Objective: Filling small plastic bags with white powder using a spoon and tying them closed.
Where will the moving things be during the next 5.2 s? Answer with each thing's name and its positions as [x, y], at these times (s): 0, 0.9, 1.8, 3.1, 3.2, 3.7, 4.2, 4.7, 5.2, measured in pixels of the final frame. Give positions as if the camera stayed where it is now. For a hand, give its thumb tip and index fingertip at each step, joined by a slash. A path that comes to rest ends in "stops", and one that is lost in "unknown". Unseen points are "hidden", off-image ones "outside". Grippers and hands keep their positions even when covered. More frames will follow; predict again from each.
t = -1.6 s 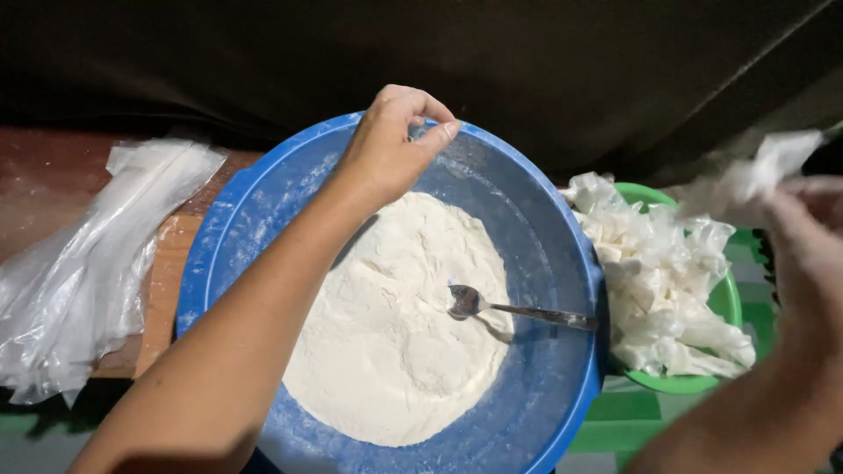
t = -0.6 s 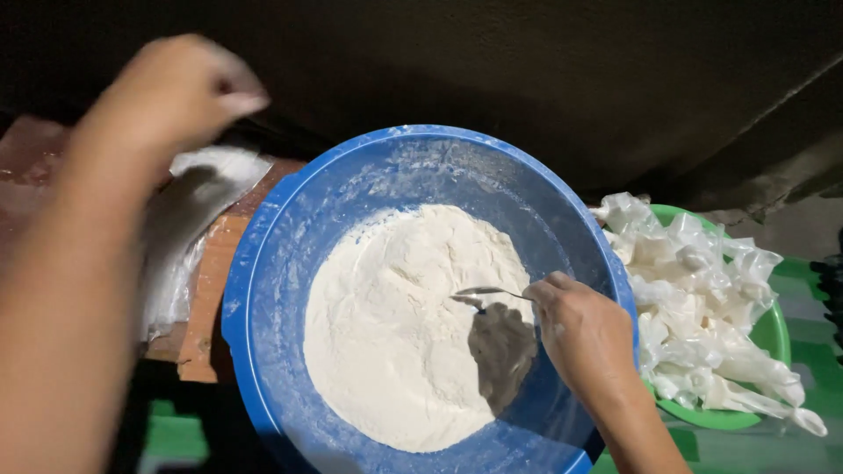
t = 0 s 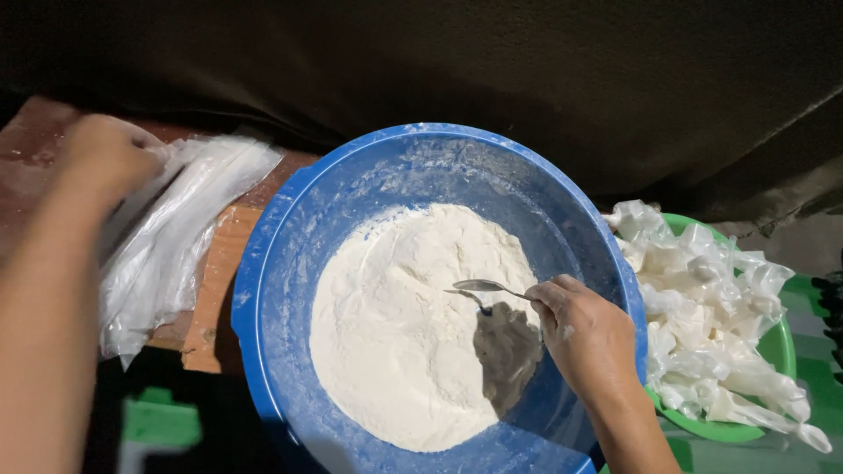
metal spoon: [503, 288] [499, 276] [541, 261] [547, 177] [542, 170] [577, 223] [526, 321] [558, 163] [468, 356]
narrow clear plastic bag: [142, 198] [432, 204] [432, 200] [457, 228] [452, 235] [447, 237] [448, 246] [452, 246] [455, 255]
left hand: [167, 156]/[160, 157] [493, 343]/[493, 341] [445, 156]/[435, 152] [484, 214]/[487, 182] [475, 208]/[485, 188] [482, 199]/[486, 173] [484, 213]/[483, 185] [484, 218]/[492, 191] [492, 223]/[494, 201]
right hand: [541, 301]/[527, 297] [472, 240]/[461, 255] [563, 271]/[555, 267] [682, 161]/[691, 211] [665, 163]/[671, 207] [657, 211]/[670, 237] [561, 316]/[556, 317] [619, 161]/[636, 178] [552, 273]/[543, 267]

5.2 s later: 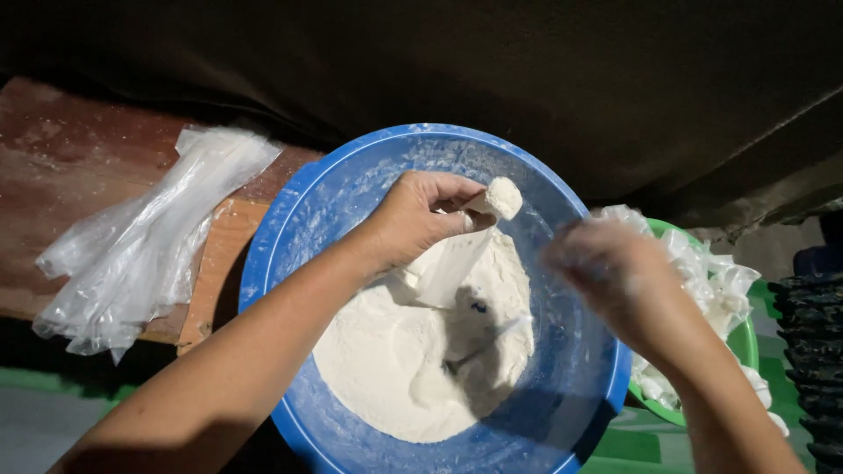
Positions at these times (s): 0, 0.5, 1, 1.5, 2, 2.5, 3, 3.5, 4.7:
narrow clear plastic bag: [456, 253] [465, 229] [511, 224] [548, 225] [568, 202] [518, 223] [505, 203] [578, 177] [524, 188]
left hand: [493, 223]/[495, 202] [484, 211]/[489, 190] [425, 234]/[474, 202] [426, 234]/[449, 242] [430, 242]/[443, 216] [434, 239]/[446, 220] [493, 241]/[480, 218] [488, 241]/[493, 223] [486, 213]/[482, 234]
right hand: [550, 272]/[542, 266] [520, 187]/[518, 179] [577, 192]/[579, 187] [623, 185]/[629, 182] [657, 152]/[678, 158] [590, 222]/[595, 223] [531, 297]/[515, 272] [626, 109]/[673, 153] [527, 168]/[531, 150]

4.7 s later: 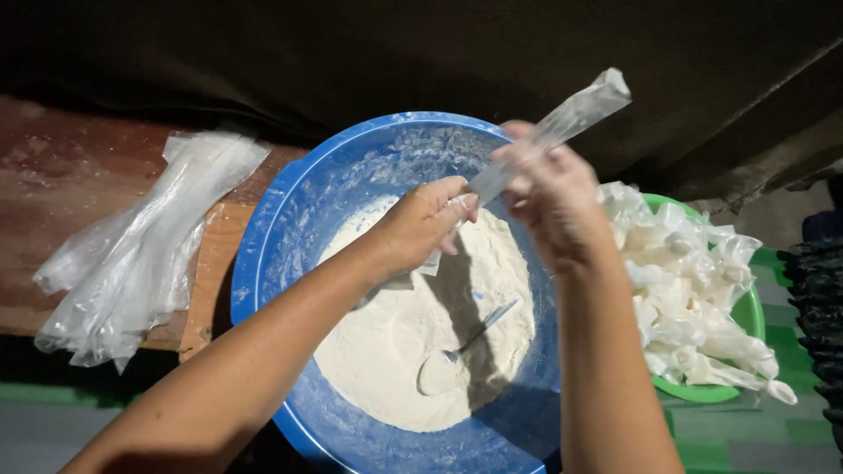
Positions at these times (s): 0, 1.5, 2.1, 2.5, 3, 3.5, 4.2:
narrow clear plastic bag: [507, 169] [477, 195] [463, 160] [474, 169] [469, 175] [487, 174] [487, 163]
left hand: [470, 198]/[469, 219] [475, 195]/[481, 183] [453, 163]/[464, 154] [468, 170]/[477, 164] [477, 163]/[480, 177] [471, 193]/[474, 162] [487, 157]/[491, 159]
right hand: [507, 148]/[512, 130] [480, 168]/[486, 169] [464, 182]/[473, 163] [471, 183]/[477, 179] [489, 174]/[496, 160] [509, 161]/[510, 155] [486, 182]/[488, 169]

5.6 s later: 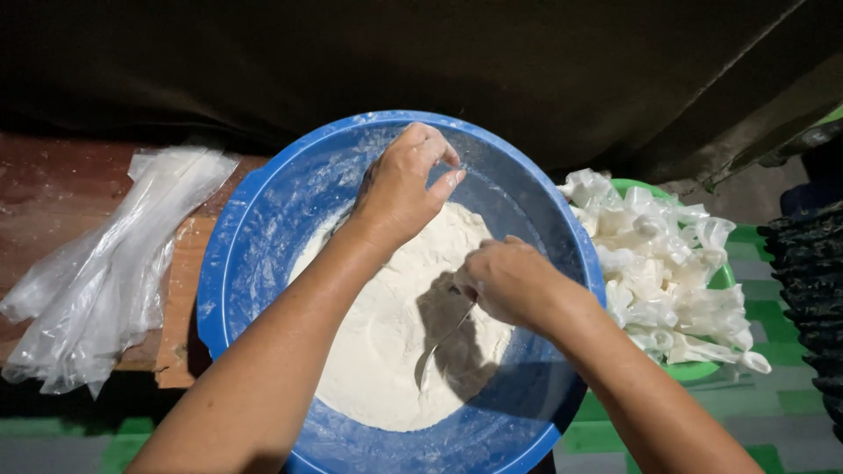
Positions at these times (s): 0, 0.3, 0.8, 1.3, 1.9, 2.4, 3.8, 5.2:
metal spoon: [450, 329] [435, 269] [396, 260] [394, 265] [388, 267] [393, 261] [392, 264] [487, 213]
narrow clear plastic bag: hidden hidden hidden hidden [125, 210] [109, 182] [84, 134] [414, 233]
left hand: [453, 178]/[455, 167] [451, 166]/[450, 154] [282, 51]/[283, 42] [122, 186]/[128, 188] [132, 161]/[118, 163] [136, 124]/[118, 129] [139, 107]/[87, 107] [414, 235]/[410, 216]
right hand: [481, 296]/[478, 302] [475, 242]/[478, 238] [390, 235]/[392, 240] [392, 235]/[393, 245] [389, 245]/[384, 253] [391, 240]/[387, 252] [387, 238]/[386, 254] [489, 152]/[483, 172]

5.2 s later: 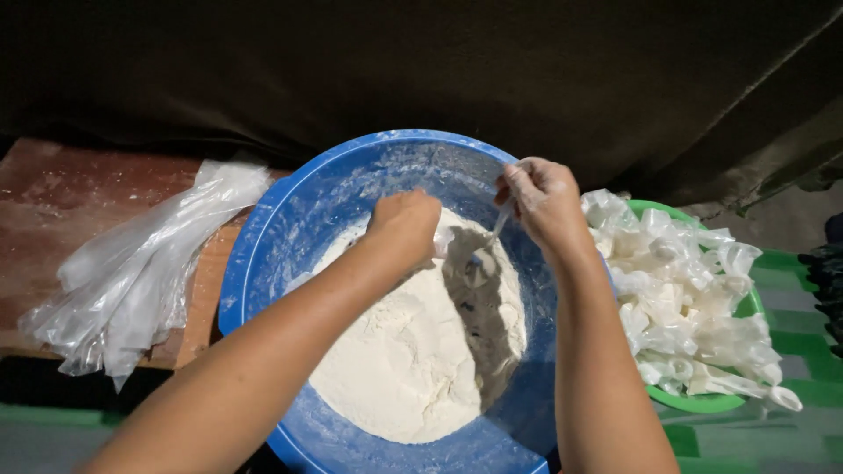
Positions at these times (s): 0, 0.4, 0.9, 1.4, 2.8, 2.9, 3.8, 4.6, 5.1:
metal spoon: [499, 226] [467, 242] [480, 226] [538, 181] [557, 169] [557, 168] [553, 168] [550, 171] [488, 231]
narrow clear plastic bag: [428, 245] [404, 245] [431, 217] [430, 193] [439, 200] [435, 193] [435, 190] [425, 225] [419, 224]
left hand: [428, 247]/[425, 228] [426, 208]/[426, 219] [423, 209]/[432, 206] [436, 187]/[451, 158] [457, 196]/[453, 157] [442, 188]/[452, 152] [436, 188]/[460, 141] [442, 175]/[461, 139] [446, 180]/[440, 129]
right hand: [504, 168]/[498, 186] [470, 183]/[461, 199] [515, 149]/[501, 168] [632, 125]/[606, 141] [665, 130]/[636, 142] [663, 130]/[634, 143] [658, 126]/[629, 139] [652, 128]/[624, 140] [524, 152]/[512, 164]

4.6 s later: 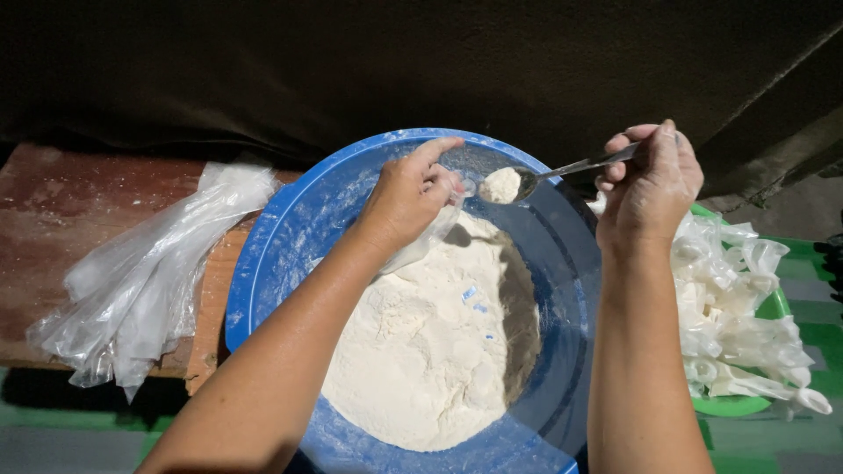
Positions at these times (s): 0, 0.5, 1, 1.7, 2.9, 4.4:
metal spoon: [558, 171] [494, 235] [467, 244] [464, 238] [529, 173] [465, 243]
left hand: [445, 179]/[464, 140] [449, 183]/[442, 130] [460, 190]/[466, 179] [445, 169]/[431, 147] [463, 201]/[454, 164] [428, 190]/[428, 157]
right hand: [667, 123]/[636, 137] [530, 152]/[518, 164] [463, 183]/[468, 191] [464, 185]/[461, 192] [608, 122]/[579, 130] [476, 179]/[466, 195]

